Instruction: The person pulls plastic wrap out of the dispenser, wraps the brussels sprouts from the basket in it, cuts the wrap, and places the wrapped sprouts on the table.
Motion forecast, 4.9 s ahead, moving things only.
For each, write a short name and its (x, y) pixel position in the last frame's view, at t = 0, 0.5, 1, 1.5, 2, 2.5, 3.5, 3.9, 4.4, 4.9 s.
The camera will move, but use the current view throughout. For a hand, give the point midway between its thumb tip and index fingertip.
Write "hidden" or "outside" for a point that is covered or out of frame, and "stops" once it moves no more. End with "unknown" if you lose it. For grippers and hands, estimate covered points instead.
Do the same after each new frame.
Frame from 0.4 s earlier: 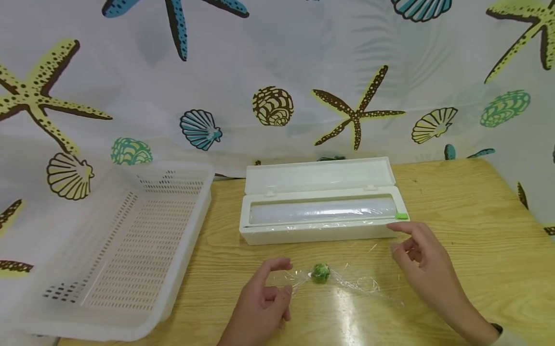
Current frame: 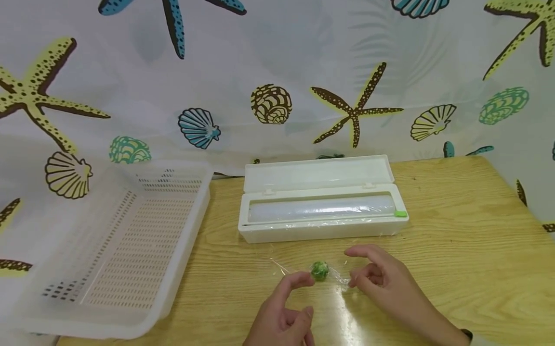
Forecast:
left hand: (298, 277) (302, 267) (301, 265) (300, 259) (301, 257) (301, 258) (300, 261) stops
right hand: (327, 253) (306, 265) (304, 263) (305, 262) (304, 259) (302, 261) (300, 265) stops

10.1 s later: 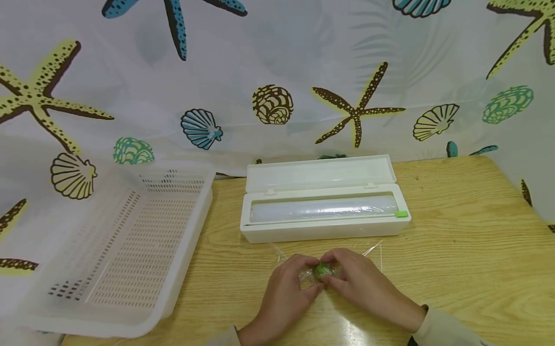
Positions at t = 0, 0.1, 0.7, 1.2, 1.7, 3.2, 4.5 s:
left hand: (303, 265) (304, 265) (304, 261) (301, 257) (292, 271) (299, 261) (308, 266)

